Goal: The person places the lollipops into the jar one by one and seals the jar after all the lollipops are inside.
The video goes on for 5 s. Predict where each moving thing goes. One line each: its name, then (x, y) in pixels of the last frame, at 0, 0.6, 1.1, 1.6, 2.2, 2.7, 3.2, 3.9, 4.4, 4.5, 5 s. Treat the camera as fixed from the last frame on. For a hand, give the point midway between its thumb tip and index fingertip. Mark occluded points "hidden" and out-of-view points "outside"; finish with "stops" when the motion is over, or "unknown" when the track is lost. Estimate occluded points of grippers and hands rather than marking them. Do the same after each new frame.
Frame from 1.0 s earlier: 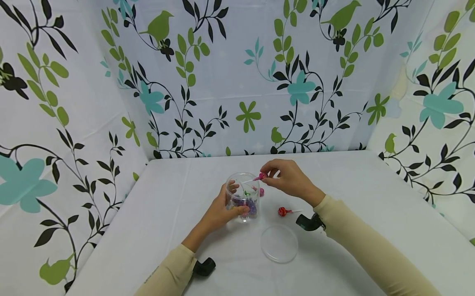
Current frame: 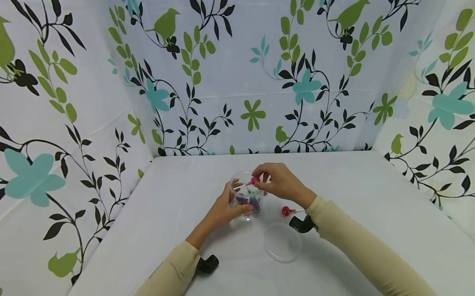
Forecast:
pink lollipop: (255, 180) (253, 202) stops
pink lollipop: hidden hidden (276, 179) (276, 179) (276, 179) (277, 180) (277, 183) (278, 178) (276, 174) (275, 173) (268, 169)
right hand: (250, 182) (263, 175) (273, 174) (276, 175) (276, 178) (278, 181) (279, 185) (281, 181) (279, 178) (278, 177) (272, 174)

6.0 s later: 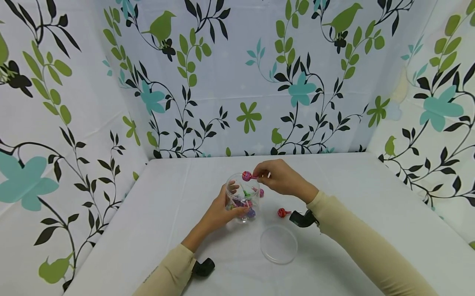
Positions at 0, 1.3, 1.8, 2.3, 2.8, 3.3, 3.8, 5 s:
pink lollipop: (247, 176) (255, 205) stops
right hand: (252, 179) (248, 178) (257, 174) (265, 175) (270, 178) (271, 183) (270, 190) (280, 211)

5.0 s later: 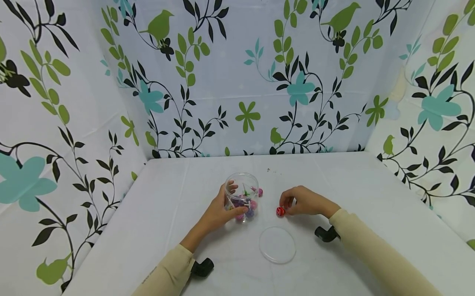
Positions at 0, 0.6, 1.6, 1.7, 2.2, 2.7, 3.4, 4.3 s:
red lollipop: (281, 211) (281, 210) (280, 191) (278, 189) (270, 181) (259, 178) (244, 181) (237, 201)
right hand: (279, 210) (279, 209) (277, 192) (276, 190) (269, 182) (258, 179) (244, 182) (236, 183)

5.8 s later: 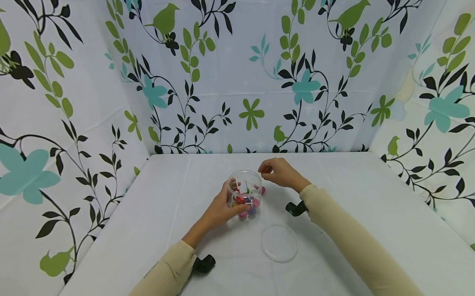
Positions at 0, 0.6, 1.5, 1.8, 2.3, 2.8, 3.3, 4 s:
pink lollipop: (263, 190) (263, 190) (263, 192) (263, 193) (262, 187) (265, 177) (266, 172) (263, 166)
right hand: (256, 174) (258, 179) (254, 188) (254, 193) (256, 190) (260, 181) (261, 176) (258, 171)

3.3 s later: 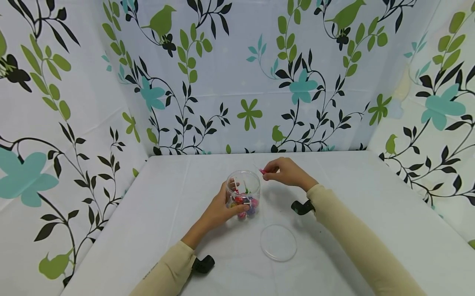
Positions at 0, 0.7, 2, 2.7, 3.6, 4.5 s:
pink lollipop: (263, 172) (260, 166) (247, 185) hidden hidden hidden
right hand: (259, 176) (256, 171) (242, 177) (247, 173) (267, 189) (265, 242)

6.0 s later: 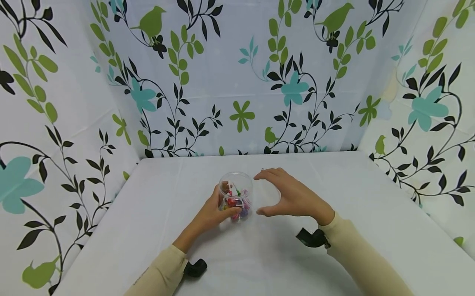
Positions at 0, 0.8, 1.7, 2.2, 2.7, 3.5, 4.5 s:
clear round jar lid: (264, 196) (241, 185) stops
right hand: (252, 196) (233, 186) (232, 187) (232, 189) (233, 190) (236, 190) (240, 191)

